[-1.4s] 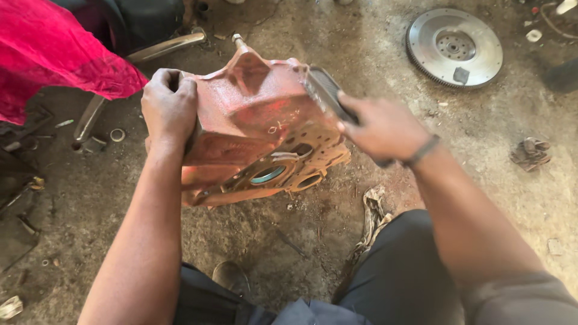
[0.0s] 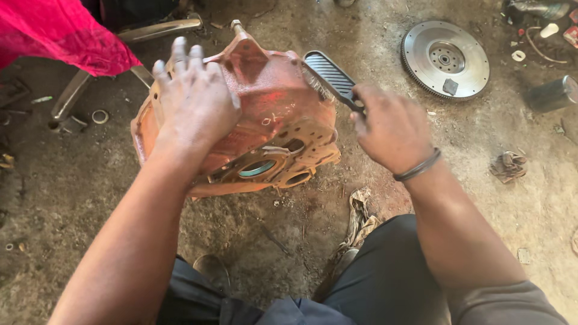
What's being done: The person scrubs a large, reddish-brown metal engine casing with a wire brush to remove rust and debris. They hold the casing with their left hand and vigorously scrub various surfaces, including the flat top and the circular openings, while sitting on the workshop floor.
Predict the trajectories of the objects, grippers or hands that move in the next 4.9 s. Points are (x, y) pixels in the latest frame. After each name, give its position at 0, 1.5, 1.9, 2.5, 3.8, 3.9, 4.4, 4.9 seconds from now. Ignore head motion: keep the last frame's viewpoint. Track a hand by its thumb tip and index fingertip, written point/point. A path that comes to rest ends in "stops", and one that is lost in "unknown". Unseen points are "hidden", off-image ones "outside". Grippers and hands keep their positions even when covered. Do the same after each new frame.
black-handled wire brush: (343, 90) (348, 99) (341, 102) (317, 72) (325, 77) (322, 69) (324, 71) (332, 80)
left hand: (226, 92)/(209, 67) (253, 127)/(221, 43) (258, 120)/(224, 43) (260, 120)/(224, 49) (261, 121)/(227, 49) (259, 119)/(227, 46) (259, 124)/(227, 46) (261, 128)/(228, 49)
right hand: (357, 113)/(358, 95) (359, 130)/(349, 97) (359, 135)/(349, 102) (332, 99)/(326, 71) (334, 112)/(328, 77) (328, 102)/(321, 73) (331, 104)/(326, 75) (334, 110)/(329, 79)

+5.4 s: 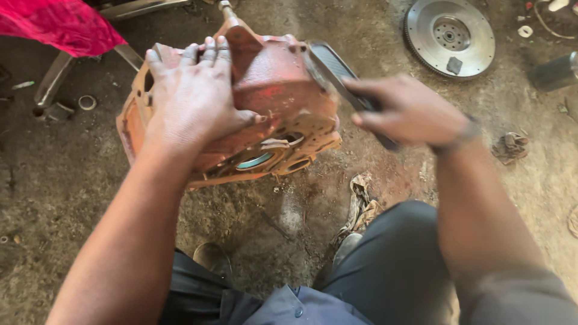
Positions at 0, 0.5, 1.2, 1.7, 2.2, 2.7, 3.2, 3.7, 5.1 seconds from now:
black-handled wire brush: (345, 88) (342, 87) (320, 47) (318, 55) (322, 69) (320, 65) (312, 56) (305, 49) (308, 56)
left hand: (255, 121)/(215, 32) (257, 119)/(215, 33) (252, 114)/(212, 33) (250, 110)/(215, 30) (251, 118)/(213, 31) (252, 116)/(214, 33) (251, 118)/(210, 34) (250, 115)/(210, 34) (241, 117)/(207, 33)
right hand: (353, 113)/(339, 75) (345, 109)/(336, 72) (329, 76)/(322, 41) (327, 79)/(323, 44) (327, 93)/(316, 65) (329, 94)/(318, 66) (319, 84)/(308, 49) (312, 76)/(303, 47) (311, 84)/(311, 48)

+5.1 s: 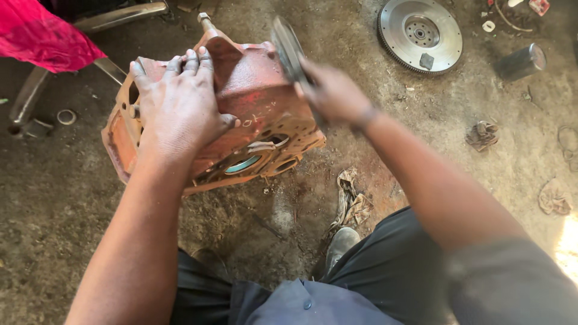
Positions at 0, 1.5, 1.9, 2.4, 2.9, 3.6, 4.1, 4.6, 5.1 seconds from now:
black-handled wire brush: (296, 65) (299, 68) (324, 116) (326, 116) (318, 108) (349, 102) (307, 77) stops
reddish-brown metal engine casing: (219, 114) (224, 116) (224, 117) (220, 116) (215, 117) (217, 118) (217, 116) (219, 118) (228, 127)
left hand: (233, 126)/(197, 45) (236, 129)/(203, 48) (234, 131)/(203, 49) (234, 130)/(201, 49) (232, 128)/(201, 50) (233, 126)/(201, 47) (231, 127)/(197, 47) (236, 140)/(188, 41) (245, 134)/(203, 45)
right hand: (300, 92)/(299, 57) (305, 94)/(300, 70) (326, 140)/(327, 99) (327, 138)/(329, 96) (318, 132)/(314, 94) (350, 124)/(352, 91) (336, 116)/(334, 70) (332, 119)/(334, 75) (315, 117)/(332, 71)

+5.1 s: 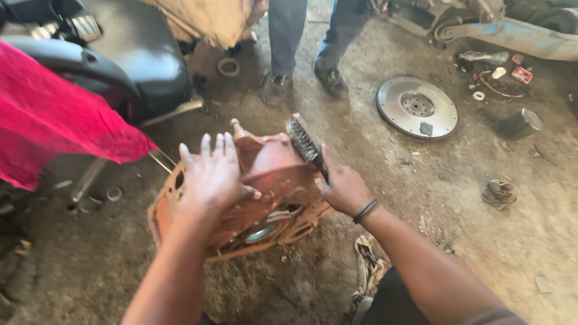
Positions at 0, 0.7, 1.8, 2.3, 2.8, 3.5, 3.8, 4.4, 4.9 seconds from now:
black-handled wire brush: (309, 148) (308, 143) (309, 146) (310, 145) (310, 144) (317, 162) (299, 137) (306, 144) (307, 146)
left hand: (257, 199)/(223, 132) (260, 189)/(231, 133) (262, 190)/(232, 134) (261, 188)/(233, 134) (262, 188)/(233, 134) (272, 194)/(226, 130) stops
right hand: (317, 179)/(328, 141) (313, 180)/(327, 141) (315, 182)/(329, 143) (316, 183)/(330, 142) (316, 183)/(330, 143) (338, 188)/(331, 154) (310, 166)/(317, 129) (332, 174)/(323, 140) (329, 172)/(320, 139)

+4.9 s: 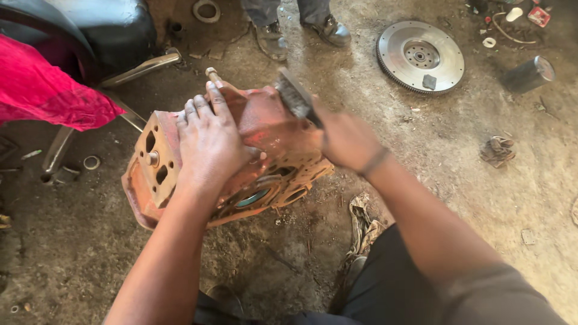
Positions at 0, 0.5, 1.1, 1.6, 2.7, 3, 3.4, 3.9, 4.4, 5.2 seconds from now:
black-handled wire brush: (301, 102) (309, 112) (318, 126) (298, 109) (309, 122) (261, 84) (278, 106) (282, 106) (288, 108) (300, 102)
left hand: (261, 158)/(204, 83) (263, 159)/(206, 85) (261, 155)/(204, 84) (259, 154)/(202, 84) (258, 150)/(204, 81) (256, 148)/(202, 81) (255, 143)/(205, 80) stops
right hand: (326, 132)/(316, 94) (338, 147)/(328, 104) (338, 172)/(337, 118) (338, 149)/(324, 107) (353, 153)/(331, 114) (295, 118)/(283, 79) (327, 145)/(296, 106) (322, 143)/(300, 100) (323, 142)/(309, 101) (313, 132)/(312, 102)

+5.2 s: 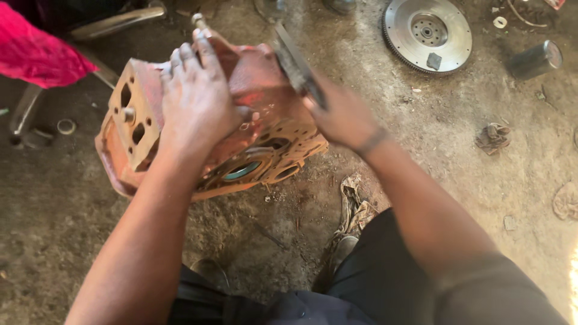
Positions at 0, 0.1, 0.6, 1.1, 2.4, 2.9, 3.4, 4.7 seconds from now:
black-handled wire brush: (298, 69) (292, 54) (288, 54) (290, 59) (319, 103) (319, 96) (319, 108) (308, 63)
right hand: (310, 102)/(312, 69) (300, 87)/(302, 55) (301, 96)/(303, 64) (303, 102)/(302, 68) (329, 133)/(322, 97) (335, 129)/(322, 97) (343, 147)/(336, 113) (327, 105)/(331, 57)

